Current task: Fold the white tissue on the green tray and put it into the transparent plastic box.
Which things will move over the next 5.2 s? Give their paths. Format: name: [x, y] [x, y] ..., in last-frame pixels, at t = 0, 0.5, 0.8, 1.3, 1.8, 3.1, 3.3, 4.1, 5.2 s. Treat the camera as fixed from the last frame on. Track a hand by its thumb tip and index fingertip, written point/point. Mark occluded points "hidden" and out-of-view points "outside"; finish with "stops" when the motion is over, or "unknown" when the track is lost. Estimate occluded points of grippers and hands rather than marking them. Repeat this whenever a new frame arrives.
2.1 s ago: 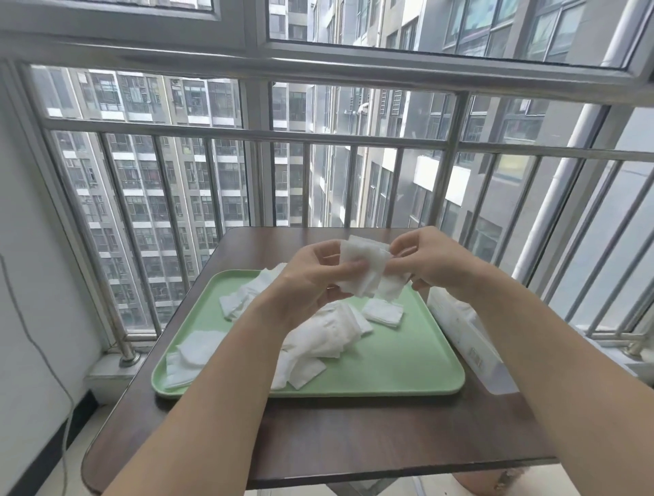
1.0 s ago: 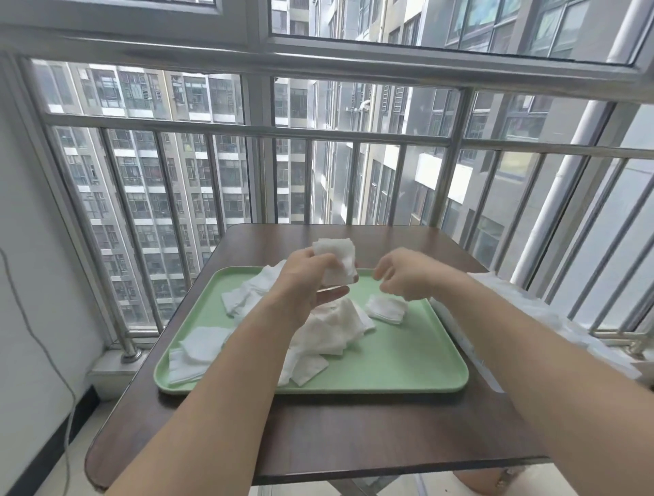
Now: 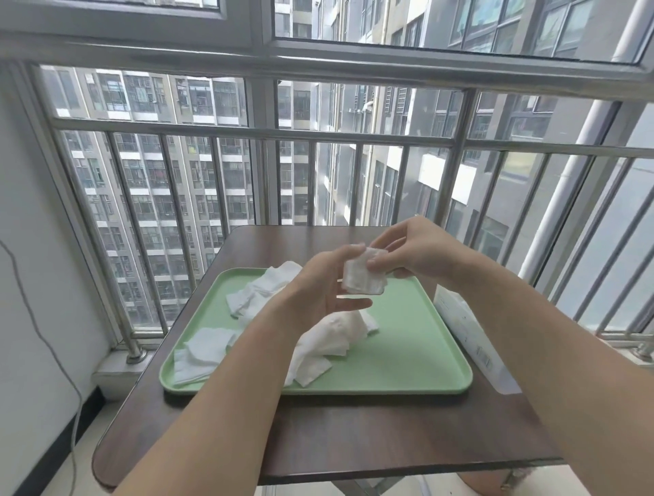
small stack of white tissues: [364, 273] [441, 284] [506, 277] [504, 309] [488, 316] hidden hidden hidden hidden
small stack of white tissues: hidden hidden hidden hidden hidden [360, 303] [351, 260] [315, 260] [341, 265]
white tissue square: hidden hidden hidden hidden hidden [368, 324] [368, 324] [367, 296] [347, 265]
left hand: [364, 250]/[379, 260] [424, 292]/[422, 278] [472, 303]/[480, 302] [503, 339]/[494, 310] [507, 342]/[488, 310] [340, 276]/[345, 260] [359, 269]/[357, 254] [319, 266]/[325, 256] [341, 275]/[350, 257]
right hand: [368, 270]/[369, 258] [440, 278]/[430, 265] [515, 280]/[502, 274] [518, 305]/[500, 304] [491, 326]/[475, 305] [355, 284]/[356, 286] [362, 247]/[363, 253] [362, 295]/[364, 277] [356, 253]/[370, 264]

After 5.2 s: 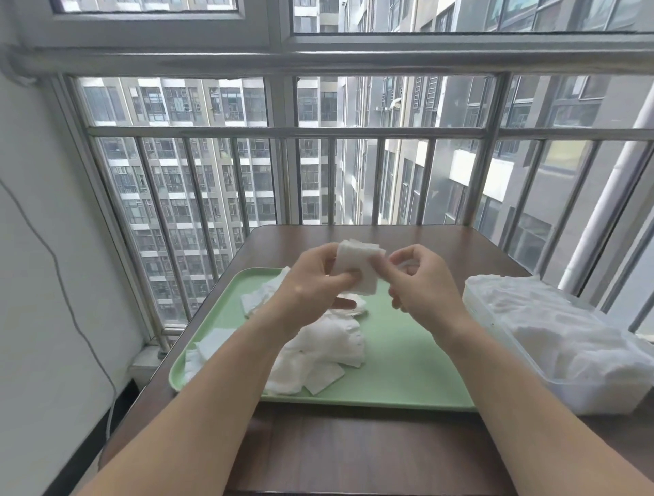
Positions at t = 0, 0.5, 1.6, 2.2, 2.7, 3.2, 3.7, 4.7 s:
small stack of white tissues: [357, 266] [307, 247] [326, 254] [347, 255] [326, 250] [310, 247] [338, 264] [345, 260]
white tissue square: hidden [339, 299] [362, 252] [352, 253] hidden hidden hidden hidden
white tissue square: hidden hidden [346, 304] [346, 304] [338, 304] [361, 268] [349, 264] [356, 259]
left hand: [357, 276]/[366, 257] [302, 250]/[312, 239] [337, 261]/[327, 248] [348, 250]/[344, 246] [320, 246]/[319, 242] [304, 249]/[295, 238] [332, 260]/[341, 253] [341, 250]/[338, 251]
right hand: [373, 253]/[389, 265] [342, 300]/[360, 290] [358, 258]/[356, 245] [347, 253]/[370, 276] [339, 301]/[355, 304] [357, 276]/[370, 254] [346, 271]/[360, 249] [351, 255]/[363, 251]

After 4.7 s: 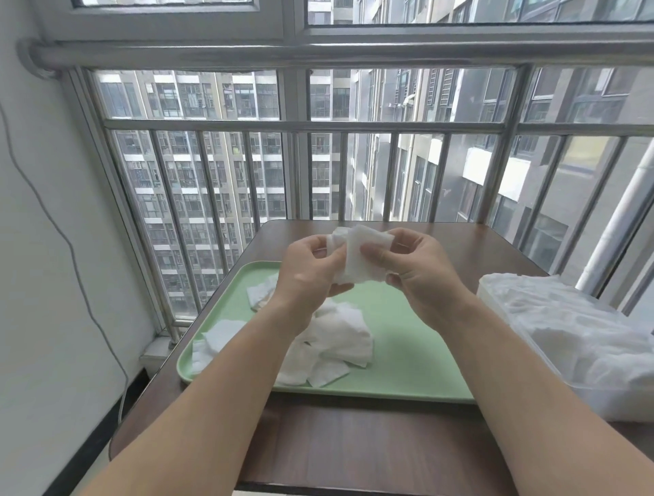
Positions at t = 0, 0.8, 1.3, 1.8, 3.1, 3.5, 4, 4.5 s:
small stack of white tissues: [356, 255] [374, 248] [554, 266] [598, 293] [573, 349] hidden hidden hidden
left hand: [352, 244]/[349, 245] [375, 263]/[375, 232] [484, 288]/[478, 273] [555, 345]/[532, 264] [534, 325]/[513, 271] [441, 305]/[440, 287] [281, 261]/[289, 260] [300, 280]/[299, 249]
right hand: [363, 249]/[374, 245] [363, 245]/[374, 228] [559, 269]/[548, 255] [615, 297]/[563, 280] [582, 360]/[552, 333] [487, 290]/[482, 282] [356, 260]/[338, 260] [319, 273]/[326, 255]

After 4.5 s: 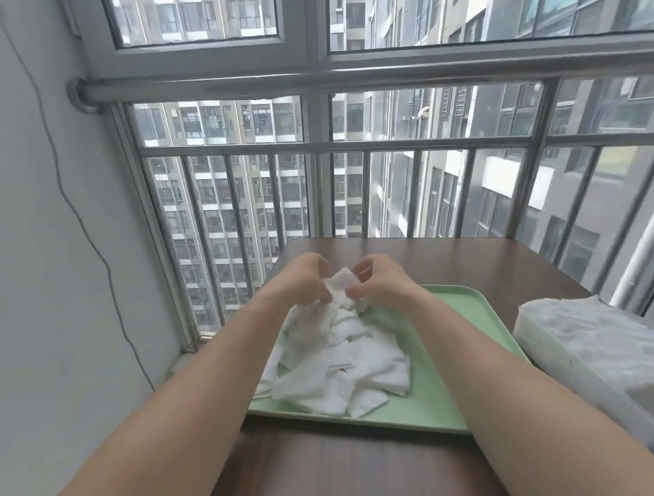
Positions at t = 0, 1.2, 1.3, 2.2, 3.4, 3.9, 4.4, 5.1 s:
small stack of white tissues: [342, 285] [358, 280] [360, 284] [396, 281] [385, 281] [382, 281] [388, 278] [383, 273]
white tissue square: hidden [409, 314] [411, 317] [400, 279] hidden hidden hidden hidden
white tissue square: hidden hidden hidden [417, 322] [410, 322] [419, 302] [428, 266] hidden
left hand: [329, 301]/[327, 269] [362, 271]/[360, 265] [364, 274]/[363, 268] [384, 269]/[405, 271] [389, 281]/[393, 268] [380, 288]/[384, 268] [391, 285]/[391, 271] [380, 271]/[386, 263]
right hand: [348, 294]/[353, 275] [415, 303]/[413, 298] [416, 306]/[416, 305] [404, 274]/[418, 272] [413, 327]/[409, 301] [421, 312]/[421, 298] [418, 278]/[420, 264] [415, 306]/[417, 298]

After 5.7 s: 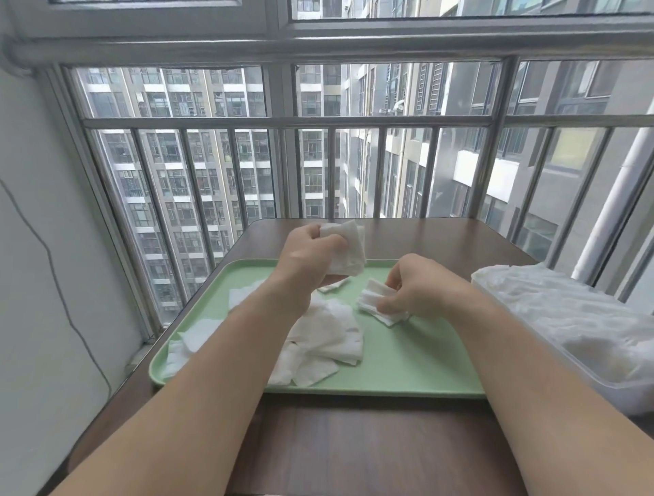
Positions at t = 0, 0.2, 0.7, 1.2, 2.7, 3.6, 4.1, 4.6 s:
small stack of white tissues: [344, 248] [345, 249] [334, 242] [359, 248] [343, 247] [391, 250] [548, 288] [642, 289]
white tissue square: [378, 299] [382, 300] [379, 249] [374, 238] hidden hidden hidden hidden
white tissue square: hidden hidden [387, 299] [387, 299] [412, 314] [449, 279] [575, 295] hidden
left hand: [340, 245]/[347, 237] [341, 246]/[348, 238] [338, 246]/[339, 237] [366, 242]/[373, 244] [338, 245]/[343, 239] [395, 243]/[395, 237] [563, 322]/[566, 277] [597, 294]/[575, 263]
right hand: [379, 307]/[388, 305] [380, 312]/[380, 302] [371, 254]/[371, 240] [372, 244]/[368, 236] [376, 282]/[384, 279] [439, 266]/[435, 244] [551, 275]/[553, 243] [642, 303]/[617, 289]

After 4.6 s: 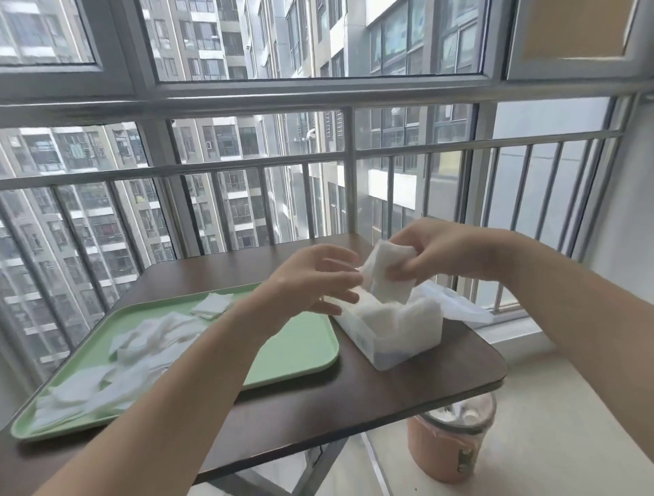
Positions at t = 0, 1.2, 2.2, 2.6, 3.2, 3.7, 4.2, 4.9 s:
small stack of white tissues: [389, 272] [373, 315] hidden hidden hidden hidden hidden hidden
white tissue square: [213, 305] [213, 305] [213, 305] [202, 305] [209, 282] [167, 271] [173, 280] [183, 278]
white tissue square: hidden hidden hidden hidden [206, 313] [213, 313] [215, 276] [192, 277]
left hand: [362, 281]/[357, 262] [371, 311]/[352, 267] [172, 277]/[176, 274] [169, 288]/[175, 284] [204, 283]/[204, 275] [163, 270]/[167, 265] [177, 282]/[182, 275] [183, 282]/[198, 275]
right hand: [390, 281]/[379, 275] [381, 326]/[361, 321] [245, 282]/[225, 298] [209, 304]/[221, 301] [205, 292]/[204, 282] [205, 304]/[210, 295] [216, 293]/[224, 277] [195, 273]/[194, 273]

